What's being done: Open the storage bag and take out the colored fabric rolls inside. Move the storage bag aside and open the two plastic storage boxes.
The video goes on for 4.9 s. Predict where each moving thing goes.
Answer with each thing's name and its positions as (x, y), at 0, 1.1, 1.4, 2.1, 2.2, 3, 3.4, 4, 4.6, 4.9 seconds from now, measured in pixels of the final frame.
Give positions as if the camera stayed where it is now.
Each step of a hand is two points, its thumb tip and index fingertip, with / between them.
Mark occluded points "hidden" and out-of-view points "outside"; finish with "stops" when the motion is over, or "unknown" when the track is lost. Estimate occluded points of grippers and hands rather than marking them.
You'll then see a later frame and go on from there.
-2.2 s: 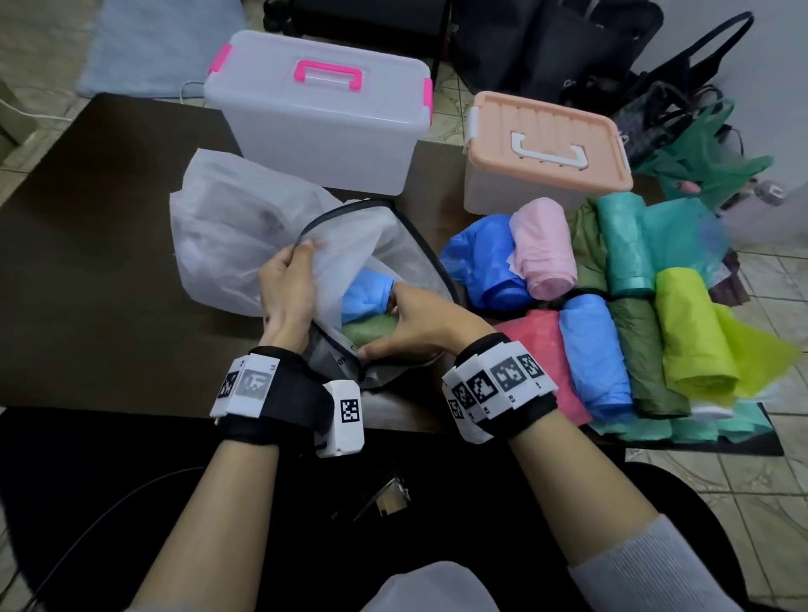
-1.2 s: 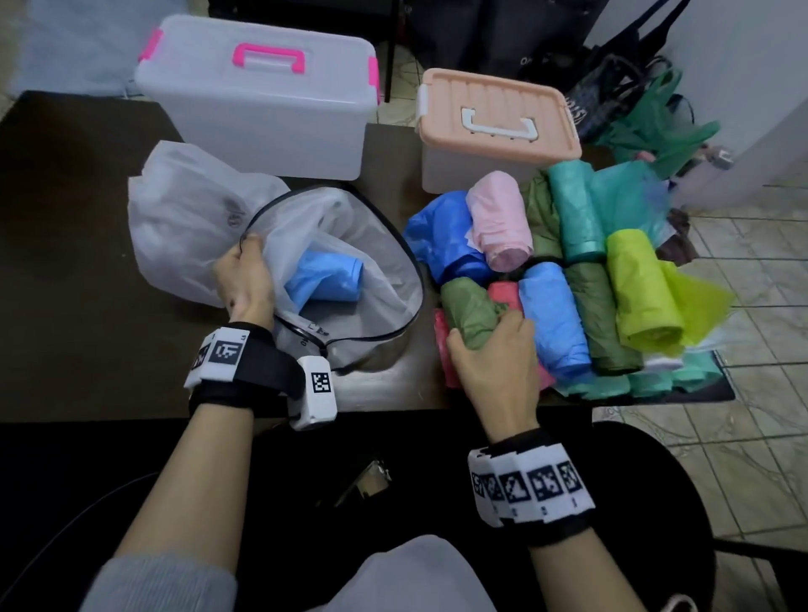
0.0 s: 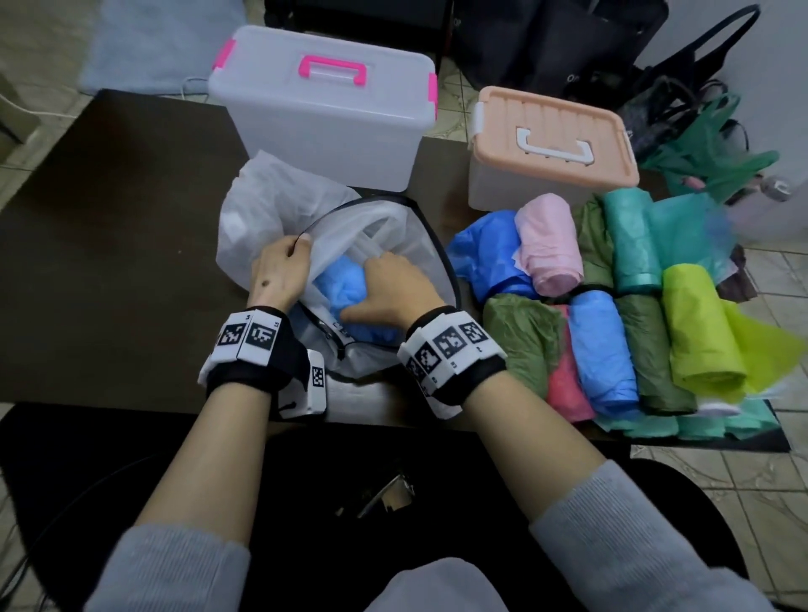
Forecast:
white mesh storage bag: (331, 252) (345, 265) (344, 264) (325, 269) (309, 277) (241, 260) (204, 286) (134, 242) (97, 134) (99, 123)
light blue fabric roll: (353, 297) (547, 319) (545, 325) (574, 310) stops
large clear box with pink latches: (326, 136) (326, 136) (326, 136) (326, 136) (326, 136) (326, 136) (326, 136) (328, 126) (353, 173) (334, 190)
clear lid with pink handle: (327, 73) (327, 73) (327, 73) (327, 73) (327, 73) (327, 73) (327, 73) (326, 74) (351, 125) (335, 144)
left hand: (303, 232)/(311, 250) (315, 245)/(314, 258) (315, 243)/(310, 255) (343, 360)/(336, 313) (281, 314)/(293, 317) (155, 241)/(100, 197) (335, 346)/(300, 266) (223, 288)/(208, 226) (150, 182)/(155, 157) (165, 179)/(165, 131)
right hand: (342, 306)/(367, 284) (552, 351)/(594, 329) (511, 307)/(550, 263) (464, 247)/(446, 201) (472, 251)/(456, 198) (364, 260)/(381, 259) (345, 222)/(384, 203) (297, 137)/(291, 80) (350, 166)/(316, 133) (336, 186)/(302, 157)

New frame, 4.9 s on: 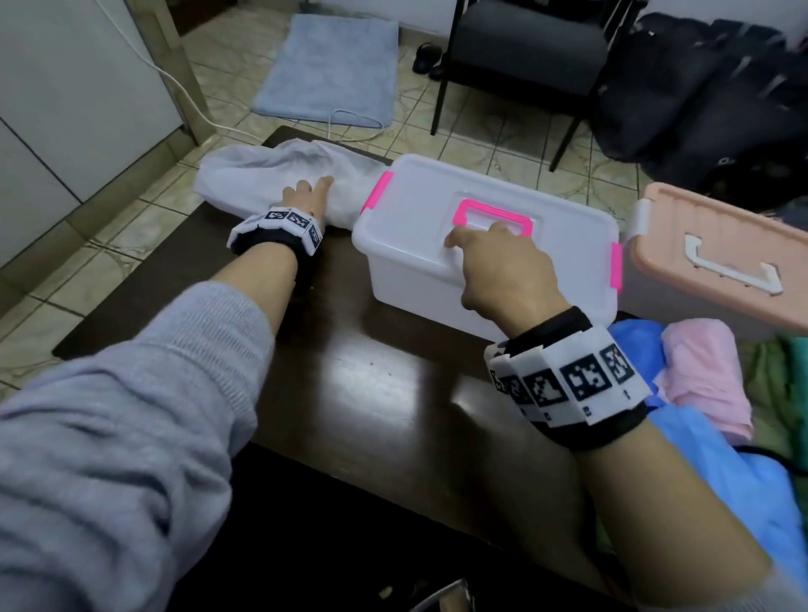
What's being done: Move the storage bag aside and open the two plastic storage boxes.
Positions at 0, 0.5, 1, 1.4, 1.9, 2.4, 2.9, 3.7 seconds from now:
white mesh storage bag: (288, 177) (274, 174) (274, 174) (274, 174) (274, 174) (287, 156) (281, 160) (281, 160)
clear lid with pink handle: (490, 227) (489, 227) (486, 226) (493, 230) (473, 169) (512, 88) (458, 177) (445, 196)
left hand: (315, 219)/(326, 176) (343, 148)/(332, 162) (388, 184)/(377, 205) (374, 191)/(378, 193) (350, 204)/(362, 206) (344, 186)/(344, 169) (345, 147)/(352, 170) (369, 180)/(355, 186)
right hand: (486, 274)/(456, 235) (601, 219)/(618, 224) (632, 262)/(616, 270) (463, 305)/(473, 239) (527, 177)/(512, 142) (561, 11)/(538, 24) (464, 132)/(466, 146) (481, 146)/(476, 135)

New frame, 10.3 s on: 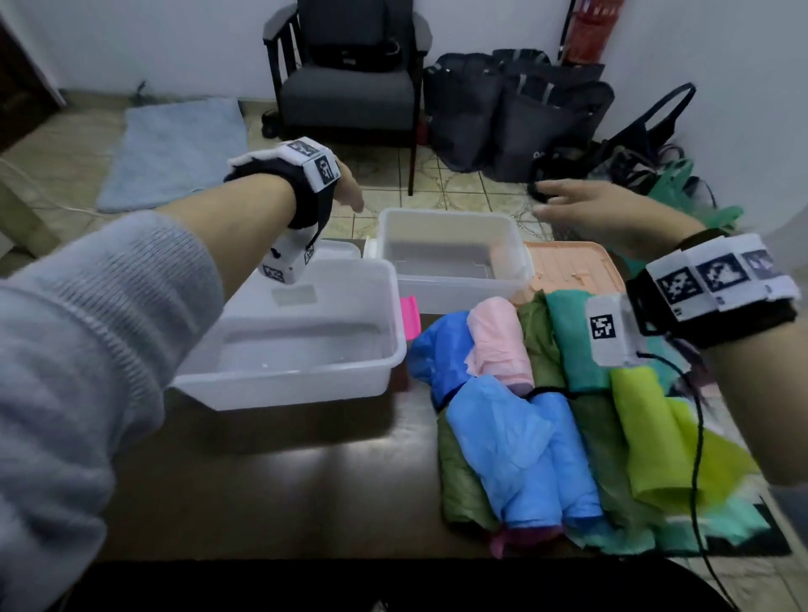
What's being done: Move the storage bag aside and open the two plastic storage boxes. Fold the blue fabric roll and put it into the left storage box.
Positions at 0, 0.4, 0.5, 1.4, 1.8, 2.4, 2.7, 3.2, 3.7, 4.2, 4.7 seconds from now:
light blue fabric roll: (502, 448) (502, 448) (502, 448) (502, 448) (502, 448) (502, 448) (502, 448) (502, 448) (503, 438) (502, 441) (377, 422)
large clear box with pink latches: (297, 334) (303, 325) (305, 323) (288, 313) (99, 356) (70, 402) (93, 411) (70, 411) stops
right hand: (528, 210)/(532, 185) (288, 446)/(283, 412) (263, 490)/(270, 451) (278, 495)/(286, 440) (308, 440)/(322, 400) (311, 443)/(325, 402) (311, 444)/(324, 401) (363, 416)/(366, 391) (492, 421)/(529, 404) (481, 418)/(528, 395) (389, 393)/(391, 381)

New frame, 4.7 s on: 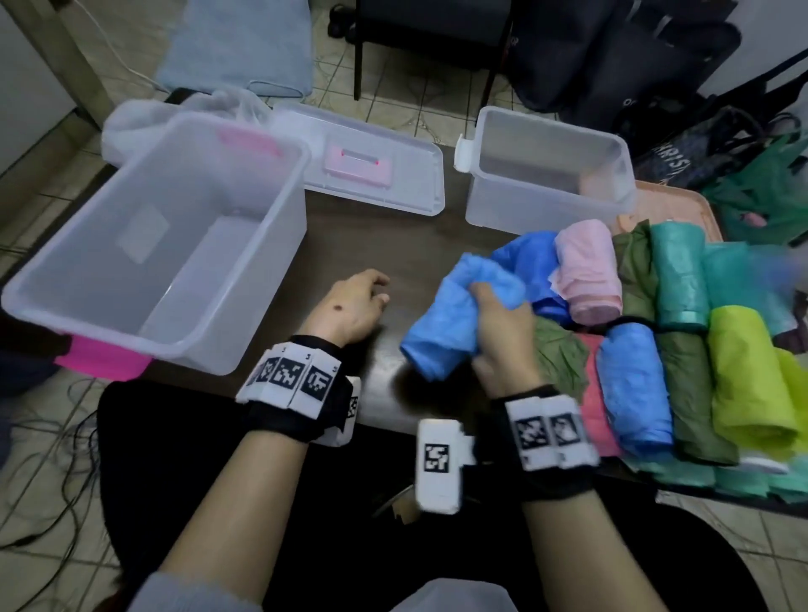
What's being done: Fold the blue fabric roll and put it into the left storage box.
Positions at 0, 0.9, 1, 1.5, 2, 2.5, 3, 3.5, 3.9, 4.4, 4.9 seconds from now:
light blue fabric roll: (457, 315) (402, 296) (402, 301) (413, 291) (403, 309) (405, 309) (406, 315) (404, 313) (409, 308) stops
left hand: (387, 293)/(387, 278) (377, 231)/(366, 257) (398, 233)/(366, 258) (407, 254)/(401, 233) (431, 305)/(428, 269) (428, 304)/(434, 275) (424, 307)/(436, 277) (424, 294)/(423, 258) (403, 357)/(404, 340) (396, 401)/(394, 344) (399, 384)/(391, 350)
right hand: (473, 290)/(474, 281) (441, 345)/(409, 305) (443, 347)/(416, 316) (423, 385)/(398, 347) (423, 394)/(403, 348) (407, 394)/(395, 364) (401, 400)/(400, 370) (392, 414)/(406, 352) (392, 385)/(410, 343) (433, 378)/(428, 335) (433, 371)/(432, 357)

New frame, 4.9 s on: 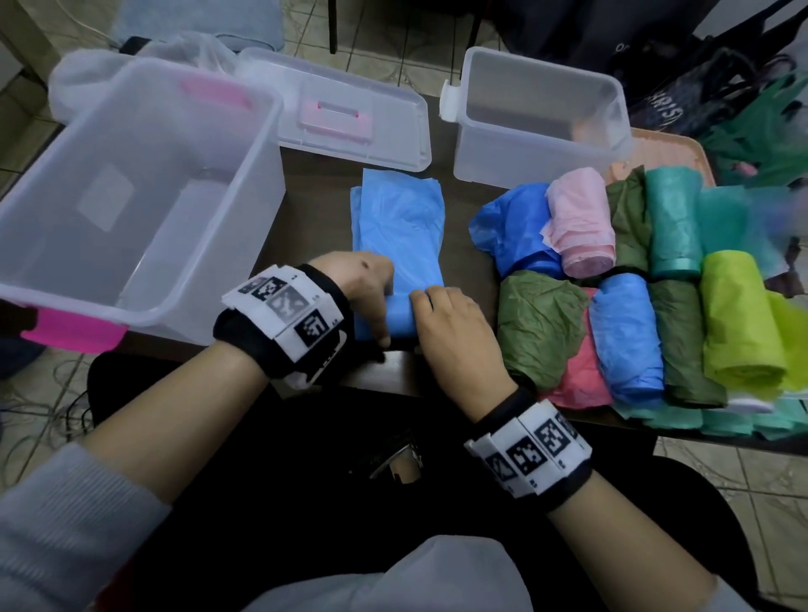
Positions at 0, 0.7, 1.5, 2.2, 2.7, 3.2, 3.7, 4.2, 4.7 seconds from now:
light blue fabric roll: (398, 262) (402, 255) (406, 275) (405, 264) (398, 301) (400, 300) (398, 293) (399, 288) (385, 292)
left hand: (391, 345)/(381, 312) (392, 320)/(396, 276) (394, 312)/(395, 280) (394, 300)/(400, 271) (386, 317)/(390, 292) (385, 322)/(389, 286) (389, 293)/(392, 272) stops
right hand: (425, 331)/(423, 317) (409, 301)/(405, 259) (418, 313)/(408, 285) (418, 294)/(403, 266) (400, 344)/(395, 296) (401, 317)/(394, 286) (408, 318)/(402, 272) (392, 318)/(400, 276) (376, 320)/(399, 285)

